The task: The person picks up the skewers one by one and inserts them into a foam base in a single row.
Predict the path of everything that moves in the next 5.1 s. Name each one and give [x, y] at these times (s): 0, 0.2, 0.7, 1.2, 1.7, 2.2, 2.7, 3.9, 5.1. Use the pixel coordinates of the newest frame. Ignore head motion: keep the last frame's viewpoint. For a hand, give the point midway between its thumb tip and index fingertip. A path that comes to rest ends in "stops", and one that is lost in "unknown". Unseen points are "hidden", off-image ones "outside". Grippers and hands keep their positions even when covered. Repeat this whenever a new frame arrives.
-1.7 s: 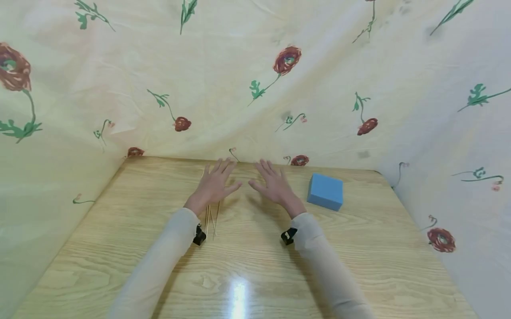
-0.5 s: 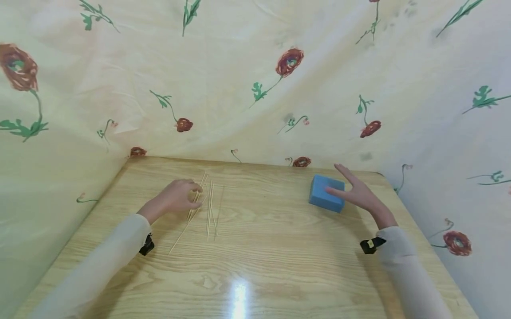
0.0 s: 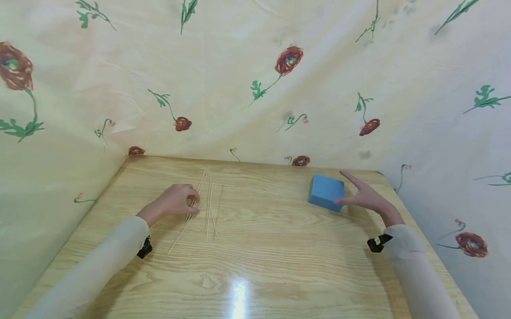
blue foam block: [327, 192] [327, 192] [326, 192] [314, 193] [295, 192] [281, 192] [270, 192] [261, 193] hidden
thin wooden skewer: [184, 225] [184, 225] [185, 224] [185, 225] [186, 223] [187, 224] [187, 221] [186, 220] [191, 212]
right hand: [346, 186] [345, 189] [345, 190] [332, 190] [313, 189] [298, 189] [287, 189] [280, 190] unknown

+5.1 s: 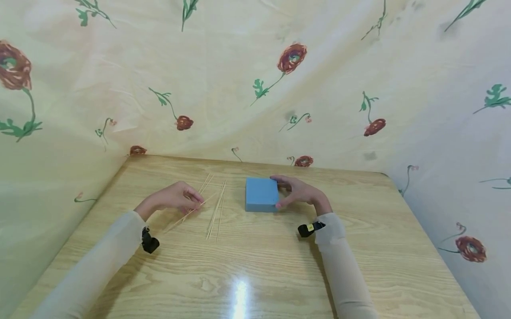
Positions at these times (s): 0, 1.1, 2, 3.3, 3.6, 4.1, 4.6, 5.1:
thin wooden skewer: [191, 212] [222, 169] [246, 157] [251, 158] stops
left hand: [209, 205] [230, 171] [255, 156] [260, 157] [260, 157] [262, 160] [263, 165] [263, 165]

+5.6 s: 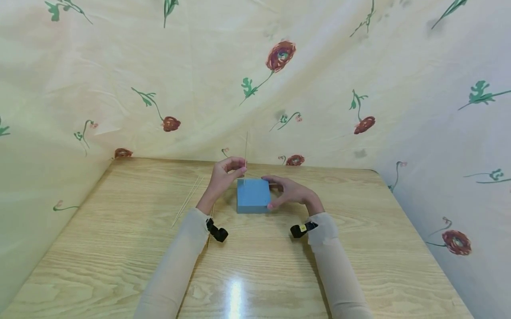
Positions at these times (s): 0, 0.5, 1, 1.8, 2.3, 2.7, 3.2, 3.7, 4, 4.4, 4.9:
left hand: [255, 166] [254, 167] [254, 167] [255, 166] [254, 167] [255, 166] [253, 165] [246, 159] [241, 158] [225, 163] [206, 177]

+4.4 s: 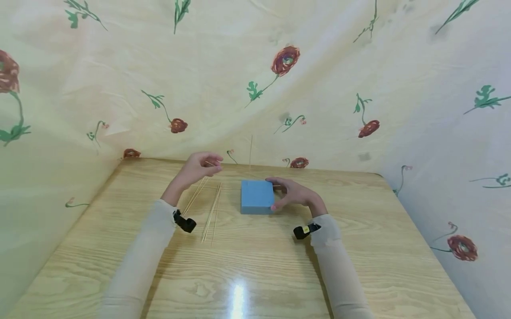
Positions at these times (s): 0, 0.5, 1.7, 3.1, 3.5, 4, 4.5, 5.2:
thin wooden skewer: [192, 198] [192, 198] [192, 200] [188, 200] [189, 201] [188, 202] [189, 198] [192, 185]
left hand: [230, 164] [211, 178] [205, 194] [199, 200] [197, 200] [198, 201] [199, 197] [201, 187]

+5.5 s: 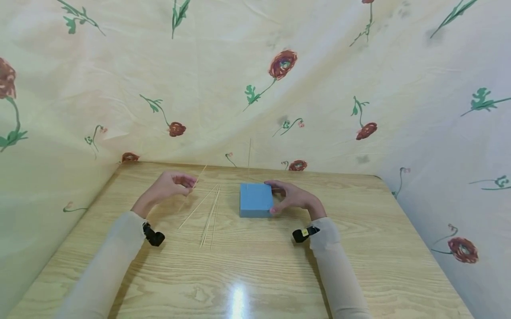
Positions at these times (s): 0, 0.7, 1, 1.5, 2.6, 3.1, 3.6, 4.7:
thin wooden skewer: [193, 187] [209, 183] [220, 177] [235, 167] [248, 164] stops
left hand: [202, 187] [218, 182] [229, 178] [243, 171] [257, 167] stops

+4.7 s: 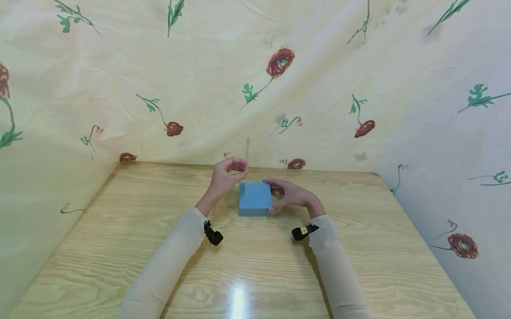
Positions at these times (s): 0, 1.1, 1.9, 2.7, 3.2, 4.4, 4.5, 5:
left hand: [256, 169] [256, 170] [255, 169] [254, 171] [246, 172] [209, 193] [208, 194] [208, 200]

